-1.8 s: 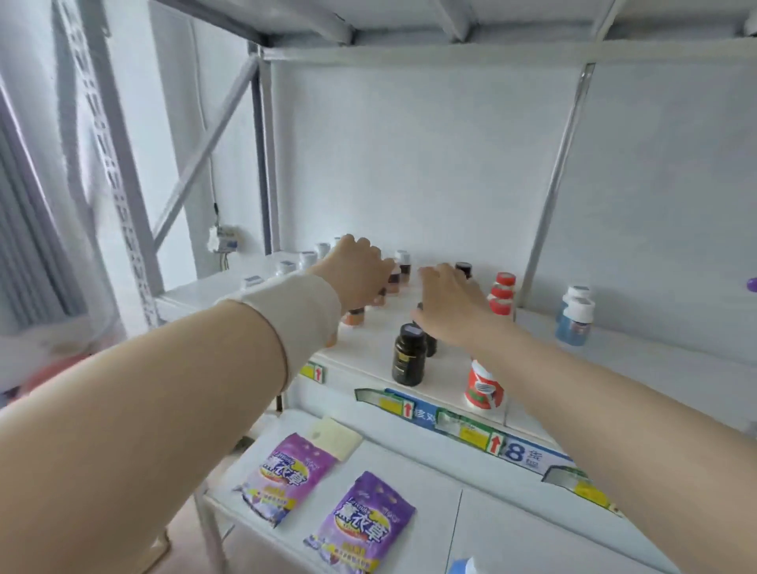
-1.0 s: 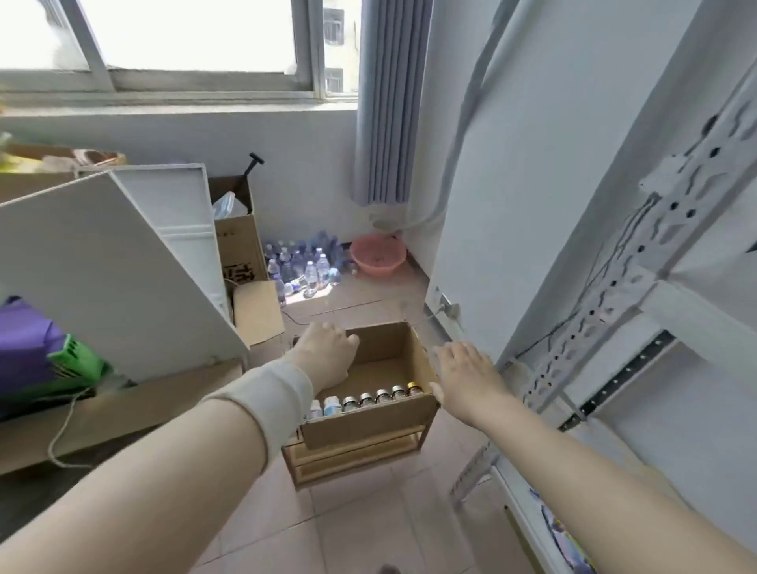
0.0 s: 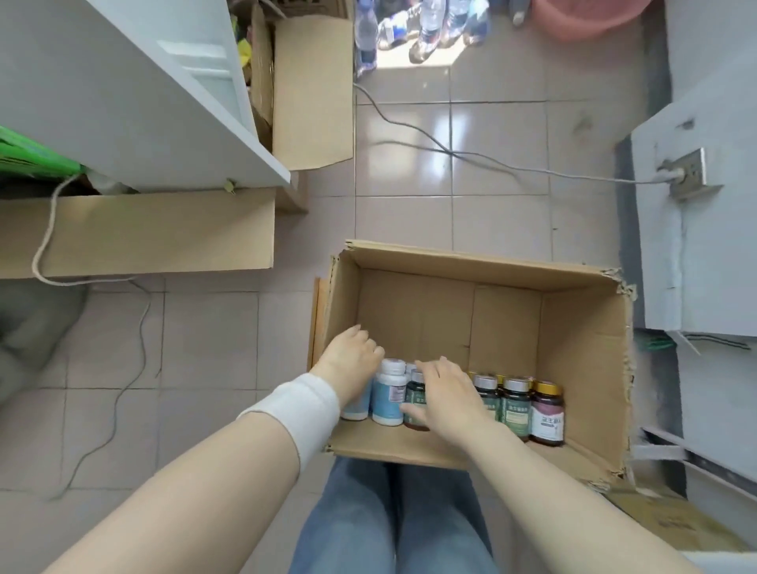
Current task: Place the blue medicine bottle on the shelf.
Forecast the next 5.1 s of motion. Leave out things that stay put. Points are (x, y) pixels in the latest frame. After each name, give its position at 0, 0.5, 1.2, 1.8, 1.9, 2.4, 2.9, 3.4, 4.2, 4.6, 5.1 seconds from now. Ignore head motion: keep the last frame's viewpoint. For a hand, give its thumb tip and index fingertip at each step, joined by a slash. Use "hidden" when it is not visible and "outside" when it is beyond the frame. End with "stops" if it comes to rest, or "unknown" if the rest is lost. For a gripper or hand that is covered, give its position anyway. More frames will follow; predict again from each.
blue-label white medicine bottle: (357, 402) (359, 389) (470, 351) hidden hidden hidden hidden hidden hidden hidden hidden
blue-label white medicine bottle: (389, 393) (389, 391) (551, 409) hidden hidden hidden hidden hidden hidden hidden hidden
left hand: (362, 368)/(374, 344) (362, 391)/(361, 361) (481, 341)/(475, 300) unknown
right hand: (399, 400)/(417, 356) (384, 394)/(395, 363) (535, 409)/(550, 379) unknown

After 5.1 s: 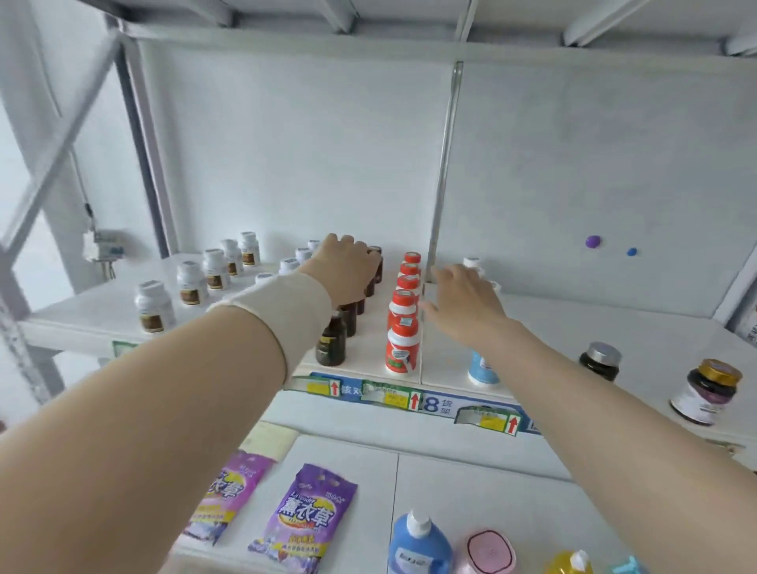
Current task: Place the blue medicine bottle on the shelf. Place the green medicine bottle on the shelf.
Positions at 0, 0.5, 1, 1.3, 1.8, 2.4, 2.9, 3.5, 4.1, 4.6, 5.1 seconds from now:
green medicine bottle with silver cap: outside outside outside outside outside outside outside (1, 408) (454, 354) (578, 268) (560, 277)
green medicine bottle with silver cap: outside outside outside outside outside outside outside (66, 457) (522, 456) (636, 299) (603, 295)
left hand: (365, 275)/(371, 252) outside outside outside outside outside outside (7, 369)/(23, 377) (476, 310)/(484, 331) (610, 237)/(606, 245) (585, 259)/(576, 258)
right hand: (420, 294)/(434, 276) outside outside outside outside outside outside (52, 456)/(72, 440) (511, 449)/(504, 416) (625, 291)/(629, 280) (589, 297)/(595, 279)

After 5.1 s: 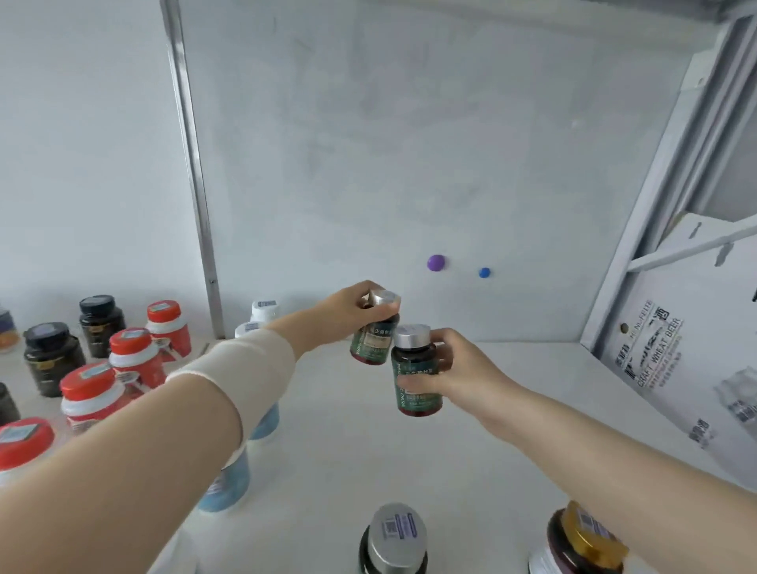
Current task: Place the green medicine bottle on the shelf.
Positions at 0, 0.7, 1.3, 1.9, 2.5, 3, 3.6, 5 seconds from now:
green medicine bottle with silver cap: (416, 370) (373, 362) stops
left hand: (399, 301)/(393, 297) (383, 324)/(370, 314) (367, 302)/(353, 286) outside unknown
right hand: (396, 378)/(409, 338) (359, 374)/(377, 343) (371, 342)/(400, 304) outside unknown

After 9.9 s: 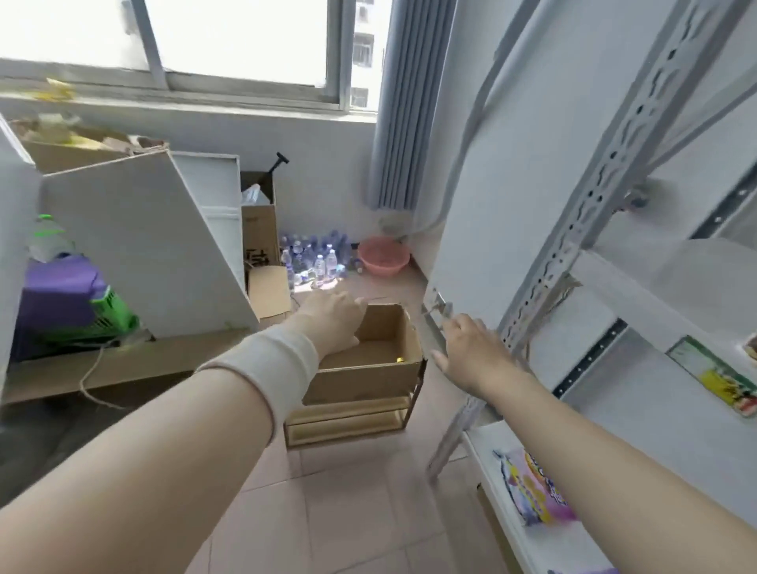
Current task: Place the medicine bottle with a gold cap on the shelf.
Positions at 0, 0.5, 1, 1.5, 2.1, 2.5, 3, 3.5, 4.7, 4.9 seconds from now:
dark medicine bottle with gold cap: hidden (371, 371) (371, 371) (371, 371) (366, 351) (373, 297) (432, 290) outside hidden hidden
dark medicine bottle with gold cap: hidden (400, 361) (400, 361) (400, 361) (394, 346) (400, 308) (463, 328) hidden hidden hidden
left hand: (360, 332)/(360, 302) (362, 349)/(352, 340) (368, 355)/(361, 352) (376, 374)/(368, 372) (371, 346)/(364, 344) (378, 293)/(375, 288) (450, 281)/(453, 284) outside unknown
right hand: (429, 346)/(442, 320) (417, 348)/(420, 341) (400, 348)/(401, 343) (390, 370)/(397, 361) (387, 350)/(390, 342) (389, 311)/(397, 303) (454, 318)/(458, 325) unknown

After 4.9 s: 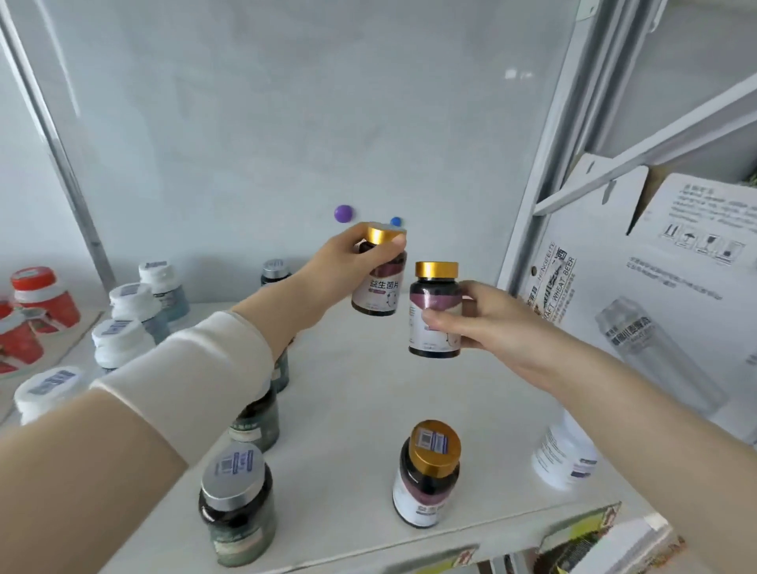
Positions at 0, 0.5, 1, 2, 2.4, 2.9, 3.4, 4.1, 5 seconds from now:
dark medicine bottle with gold cap: (435, 310) (396, 315) (381, 306) (383, 318) (383, 318) hidden hidden hidden hidden
left hand: (403, 233)/(405, 237) (396, 268)/(382, 265) (387, 274)/(375, 273) (341, 269)/(325, 245) outside/(25, 344) unknown
right hand: (418, 314)/(421, 291) (378, 328)/(391, 307) (364, 320)/(383, 296) (387, 297)/(408, 282) (196, 411)/(224, 341) unknown

